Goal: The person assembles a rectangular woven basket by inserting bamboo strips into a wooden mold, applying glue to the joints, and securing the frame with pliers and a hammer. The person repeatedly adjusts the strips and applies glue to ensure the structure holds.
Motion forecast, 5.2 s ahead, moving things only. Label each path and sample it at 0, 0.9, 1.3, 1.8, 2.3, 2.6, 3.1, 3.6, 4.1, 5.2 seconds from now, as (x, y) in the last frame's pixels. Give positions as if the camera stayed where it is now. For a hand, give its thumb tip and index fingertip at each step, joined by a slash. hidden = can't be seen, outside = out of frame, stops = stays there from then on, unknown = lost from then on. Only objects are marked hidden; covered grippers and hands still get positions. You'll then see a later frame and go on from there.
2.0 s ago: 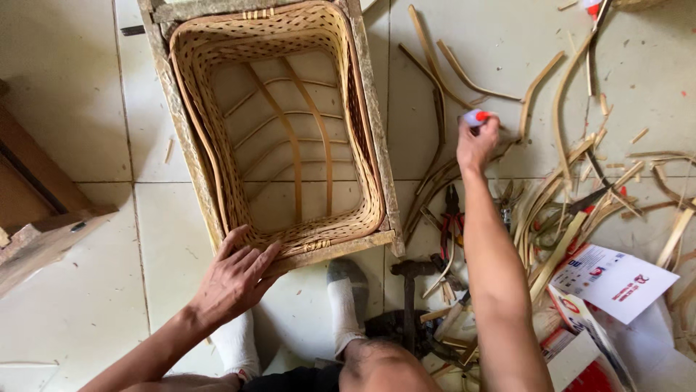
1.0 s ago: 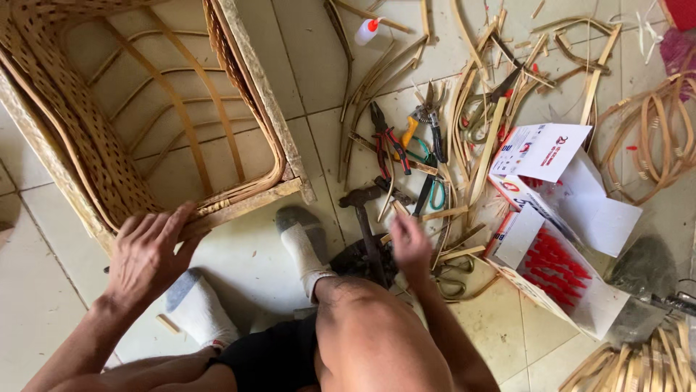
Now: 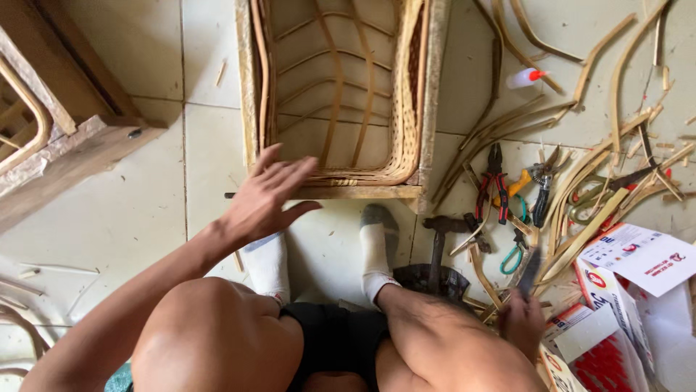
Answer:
green-handled scissors: (515, 246) (512, 222) (504, 230) (593, 272) (427, 124) (363, 100) (391, 180) (381, 179) (372, 180) (388, 182)
knife with dark blade and long wooden handle: (521, 296) (534, 250) stops
left hand: (316, 208)/(314, 161) (232, 207)/(217, 190) (236, 198)/(228, 184) (176, 204)/(180, 188) (385, 170)/(396, 127) (369, 124)/(363, 74) (277, 202)/(285, 175) (270, 200)/(287, 173) (268, 200)/(288, 174) (291, 203)/(277, 169)
right hand: (514, 290)/(510, 298) (520, 201)/(523, 197) (495, 242)/(500, 245) (577, 269)/(589, 271) (443, 136)/(462, 126) (360, 143)/(361, 121) (382, 198)/(409, 173) (369, 197)/(394, 166) (365, 197)/(394, 172) (376, 190)/(393, 162)

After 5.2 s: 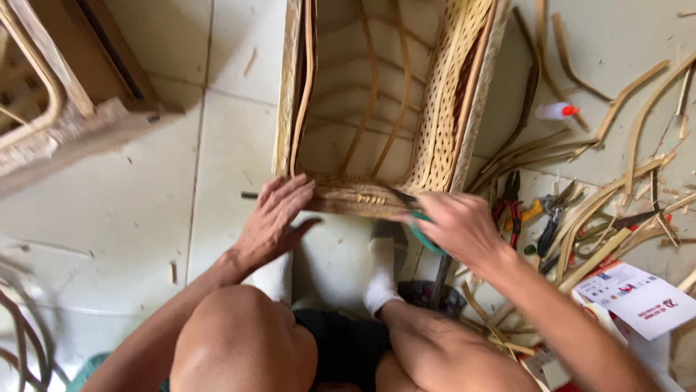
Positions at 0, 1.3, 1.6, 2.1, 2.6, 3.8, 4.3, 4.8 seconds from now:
green-handled scissors: (416, 215) (500, 267) stops
knife with dark blade and long wooden handle: (543, 270) (522, 287) (543, 289) (502, 263) (478, 268) (386, 273) (389, 269) (362, 283)
left hand: (316, 221)/(312, 189) (307, 85)/(283, 29) (372, 219)/(388, 183) (376, 209)/(395, 179) (371, 206)/(398, 180) (288, 177)/(283, 146) (302, 185)/(286, 144) (318, 189)/(287, 144)
right hand: (402, 220)/(422, 194) (509, 282)/(515, 285) (530, 284)/(528, 280) (480, 248)/(464, 209) (461, 249)/(456, 217) (341, 254)/(344, 223) (330, 235)/(344, 216) (332, 260)/(338, 225)

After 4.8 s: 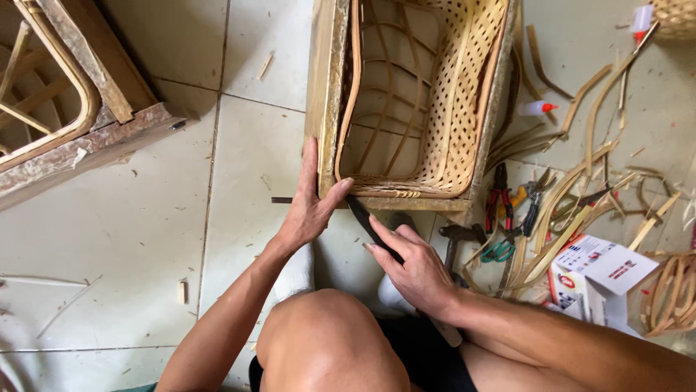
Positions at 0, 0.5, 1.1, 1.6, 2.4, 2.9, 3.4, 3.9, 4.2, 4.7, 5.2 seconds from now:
knife with dark blade and long wooden handle: (405, 270) (441, 85) (270, 68) outside outside outside (600, 1) outside outside (530, 155) (538, 132)
left hand: (347, 184)/(312, 139) (346, 167)/(295, 125) (333, 164)/(306, 139) (366, 96)/(297, 37) (352, 72)/(297, 5) (339, 69)/(297, 14) (387, 48)/outside (441, 17)/outside (446, 9)/outside (463, 113)/(446, 89) (461, 107)/(448, 84)
right hand: (373, 251)/(374, 217) (387, 127)/(369, 107) (304, 118)/(321, 112) outside outside outside outside outside outside (515, 117)/(501, 117) (507, 95)/(501, 110)

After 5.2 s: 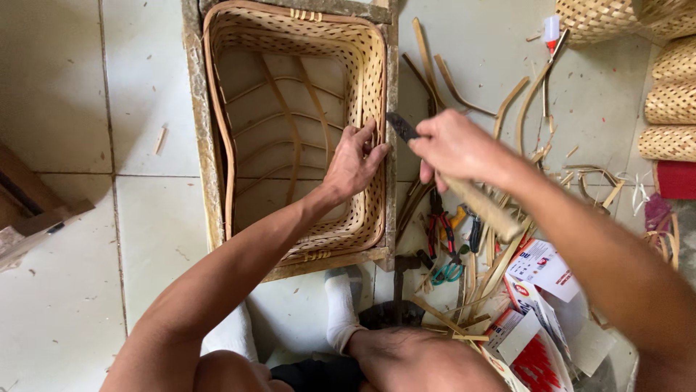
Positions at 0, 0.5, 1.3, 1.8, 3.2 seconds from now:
knife with dark blade and long wooden handle: (451, 174) (439, 190) (440, 305) (444, 309) (437, 132)
left hand: (382, 149)/(369, 125) (389, 160)/(371, 124) (324, 267)/(336, 226) (313, 260)/(335, 230) (229, 134)/(203, 111)
right hand: (413, 143)/(414, 154) (412, 165)/(407, 172) (414, 278)/(408, 282) (411, 263)/(412, 274) (430, 109)/(420, 75)

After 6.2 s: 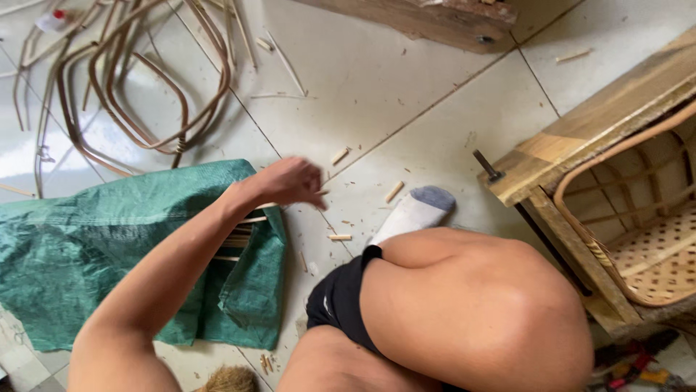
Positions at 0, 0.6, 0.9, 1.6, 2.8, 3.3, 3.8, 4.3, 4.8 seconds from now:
long thin bamboo strip: (256, 212) (689, 272) (648, 269) (515, 367) outside (630, 266) (618, 262) (585, 266) (576, 266)
left hand: (325, 209)/(311, 195) outside/(684, 180) (327, 203)/(344, 236) (428, 62)/(421, 26) (630, 142)/(641, 119) outside outside (668, 149)/outside (576, 247)/(541, 219)
right hand: (675, 302)/outside outside outside outside outside outside outside outside outside

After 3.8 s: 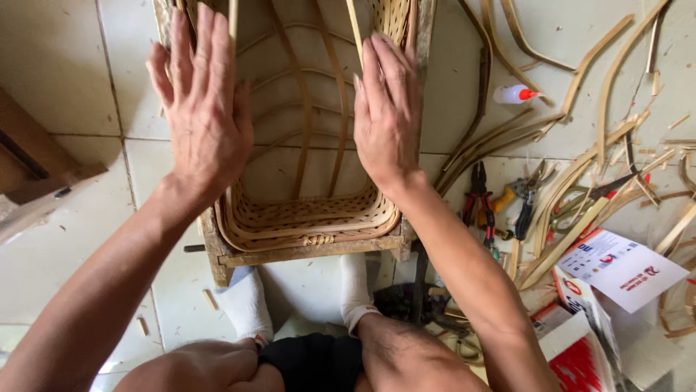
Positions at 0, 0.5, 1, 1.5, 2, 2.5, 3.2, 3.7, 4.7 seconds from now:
long thin bamboo strip: (313, 226) (314, 238) (311, 244) (317, 240) (311, 238) (324, 247) (312, 233) (320, 234) (302, 225)
left hand: (239, 78)/(218, 11) (235, 117)/(235, 62) (292, 237)/(253, 245) (311, 231)/(297, 228) (380, 236)/(380, 228) unknown
right hand: (359, 70)/(366, 37) (378, 90)/(386, 49) (386, 98)/(401, 54) (385, 96)/(396, 54) (384, 94)/(396, 50) (378, 112)/(391, 67) (381, 97)/(411, 51) (386, 55)/(410, 24) (322, 139)/(313, 146)

